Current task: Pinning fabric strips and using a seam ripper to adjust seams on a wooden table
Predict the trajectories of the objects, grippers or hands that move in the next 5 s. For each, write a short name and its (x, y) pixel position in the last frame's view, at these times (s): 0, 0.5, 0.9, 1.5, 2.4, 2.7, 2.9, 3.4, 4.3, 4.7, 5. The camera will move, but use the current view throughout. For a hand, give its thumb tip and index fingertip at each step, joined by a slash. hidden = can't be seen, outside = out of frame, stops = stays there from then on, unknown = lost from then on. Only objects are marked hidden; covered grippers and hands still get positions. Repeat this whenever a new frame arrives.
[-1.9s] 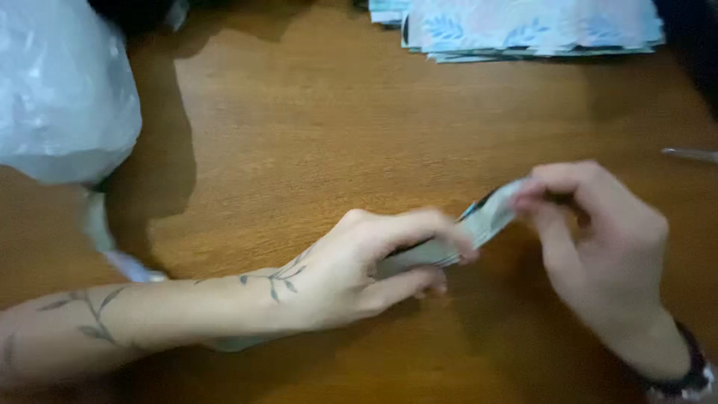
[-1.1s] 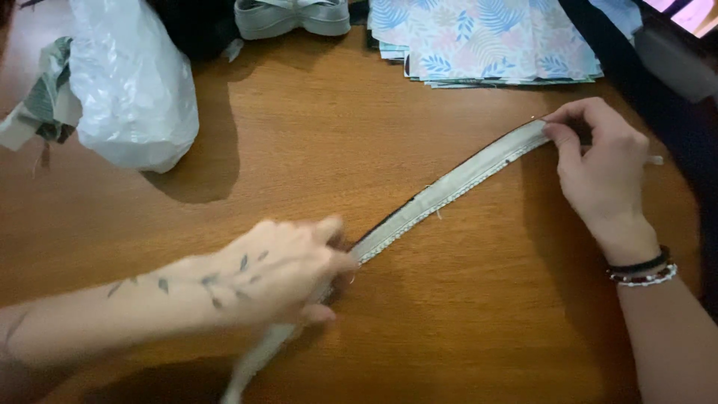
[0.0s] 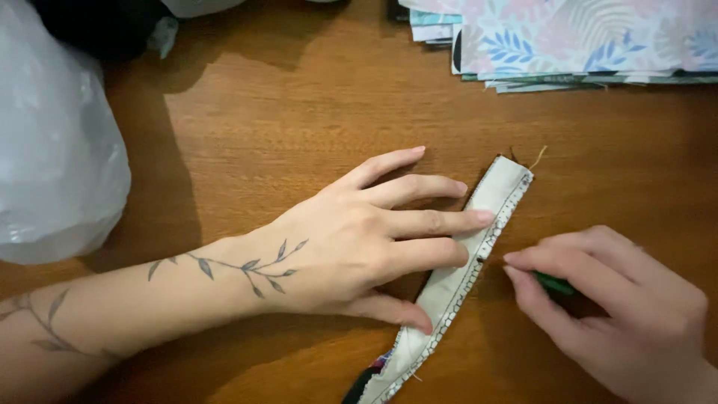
long pale fabric strip with stitched edge: (447, 286) (453, 291) (457, 302) (448, 287) (448, 279) (449, 279) (455, 279) (468, 291) (507, 323) (470, 292) (464, 280)
green-handled seam ripper: (550, 282) (554, 260) hidden hidden (547, 292) (545, 292) (542, 291) (533, 287) (529, 259) (528, 249) (532, 288)
left hand: (437, 334)/(457, 256) (441, 343)/(469, 256) (443, 350)/(474, 264) (443, 323)/(469, 236) (444, 326)/(461, 242) (447, 327)/(463, 240) (458, 329)/(462, 237) (488, 350)/(468, 237) (488, 395)/(505, 289) (481, 346)/(472, 249) (469, 316)/(470, 234)
right hand: (512, 262)/(512, 261) (491, 263)/(513, 238) (564, 206)/(566, 219) unknown

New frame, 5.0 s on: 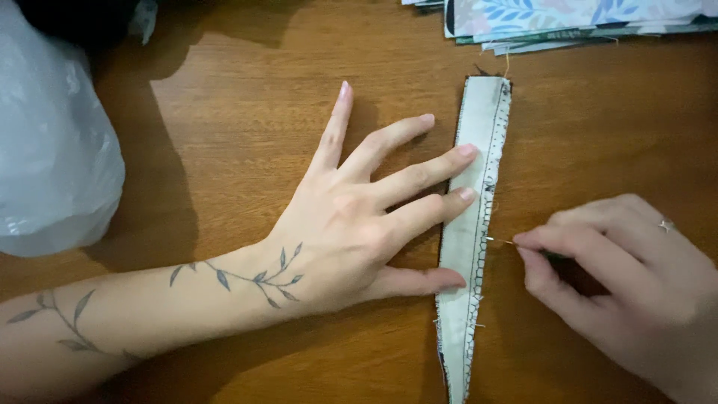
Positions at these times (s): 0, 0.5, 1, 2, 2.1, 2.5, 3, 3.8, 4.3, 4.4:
long pale fabric strip with stitched edge: (463, 245) (463, 244) (463, 246) (464, 249) (464, 250) (473, 233) (475, 231) (476, 234) stops
green-handled seam ripper: (538, 251) (513, 226) (508, 225) hidden hidden hidden (522, 255) (508, 276) (491, 277) (478, 290)
left hand: (470, 283)/(468, 196) (468, 284)/(468, 195) (468, 285)/(466, 199) (466, 285)/(469, 200) (467, 286)/(469, 201) (475, 288)/(478, 174) (475, 295)/(477, 176) (477, 295)/(479, 176) (469, 298)/(477, 177) (465, 297)/(476, 176)
right hand: (527, 237)/(525, 236) (527, 227)/(522, 219) (523, 221)/(516, 219) (515, 212)/(525, 220) (515, 212)/(523, 219) (600, 228)/(552, 213) (543, 243)/(531, 243) (526, 257)/(518, 262) (507, 260)/(499, 272) (498, 268)/(493, 283)

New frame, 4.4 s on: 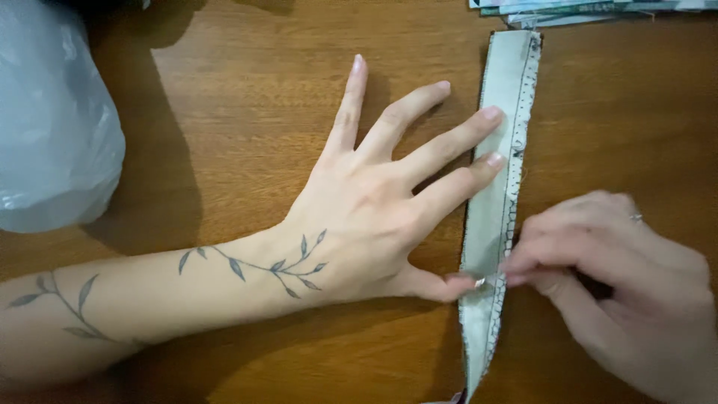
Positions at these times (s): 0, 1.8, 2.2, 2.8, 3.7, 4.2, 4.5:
long pale fabric strip with stitched edge: (488, 224) (483, 233) (479, 240) (489, 238) stops
green-handled seam ripper: (494, 278) hidden hidden (527, 282) (559, 301) (578, 313) (577, 314)
left hand: (480, 286)/(491, 161) (479, 280)/(492, 166) (475, 361)/(439, 302) (486, 349)/(456, 296) (486, 343)/(461, 298) (493, 336)/(459, 294) (492, 335)/(459, 295)

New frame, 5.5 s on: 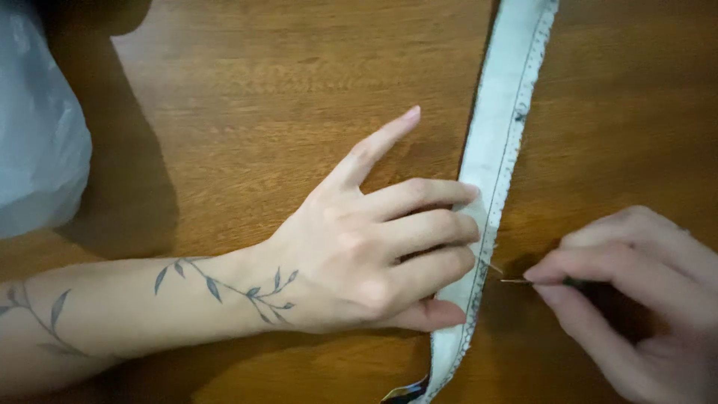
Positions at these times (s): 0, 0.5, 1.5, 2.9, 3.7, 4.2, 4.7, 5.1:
long pale fabric strip with stitched edge: (485, 208) (491, 216) (480, 211) (487, 212) (481, 212) (474, 197) (464, 209) (465, 210)
green-handled seam ripper: (550, 282) (508, 302) (477, 307) (549, 234) hidden hidden hidden (477, 273)
left hand: (479, 311)/(454, 260) (489, 335)/(476, 224) (471, 354)/(477, 205) (477, 351)/(466, 226) (470, 349)/(452, 232) (460, 335)/(460, 224) (449, 340)/(468, 239) (454, 345)/(480, 210)
right hand: (537, 278)/(532, 275) (520, 298)/(521, 294) (507, 291)/(506, 292) (513, 211)/(522, 218) (624, 98)/(635, 93) unknown

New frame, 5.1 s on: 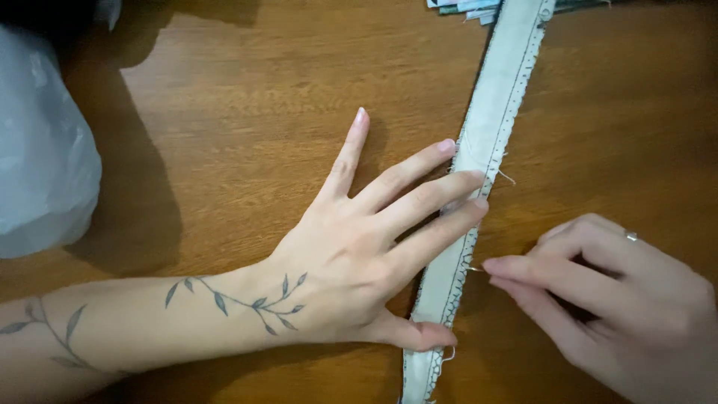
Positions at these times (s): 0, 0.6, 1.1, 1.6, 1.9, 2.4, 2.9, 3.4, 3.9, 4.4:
green-handled seam ripper: (480, 270) (486, 272) (487, 267) (482, 272) (494, 308) (542, 309) (539, 310) (484, 295) (479, 280) (477, 304)
left hand: (461, 346)/(476, 206) (461, 346)/(480, 201) (461, 344)/(482, 202) (460, 346)/(482, 203) (456, 348)/(479, 204) (463, 345)/(484, 193) (466, 343)/(484, 195) (467, 348)/(483, 198) (466, 345)/(486, 190) (463, 344)/(484, 188)
right hand: (498, 276)/(488, 267) (504, 276)/(492, 266) (508, 271)/(497, 259) (500, 273)/(492, 265) (512, 285)/(502, 290) (499, 295)/(499, 290) (498, 290)/(496, 286) (495, 285)/(498, 284) (501, 272)/(502, 267) (495, 288)/(498, 290)

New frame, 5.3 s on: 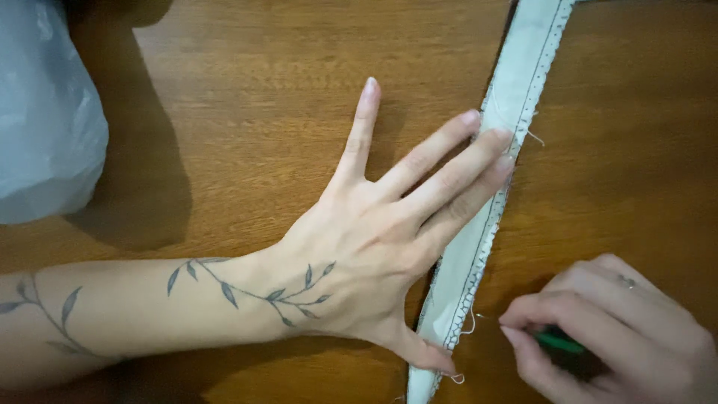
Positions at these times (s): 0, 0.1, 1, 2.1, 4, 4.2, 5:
long pale fabric strip with stitched edge: (480, 213) (477, 219) (476, 223) (478, 227) (464, 220) (468, 210) (453, 192)
green-handled seam ripper: (550, 339) (542, 350) hidden (546, 255) hidden hidden (531, 297)
left hand: (452, 383)/(509, 160) (458, 390)/(506, 159) (432, 400)/(511, 153) (441, 402)/(513, 156) (478, 355)/(496, 190) (475, 384)/(491, 207) (448, 318)/(437, 275)
right hand: (504, 315)/(512, 321) (493, 328)/(508, 336) (473, 348)/(478, 351) (497, 261)/(511, 242) unknown

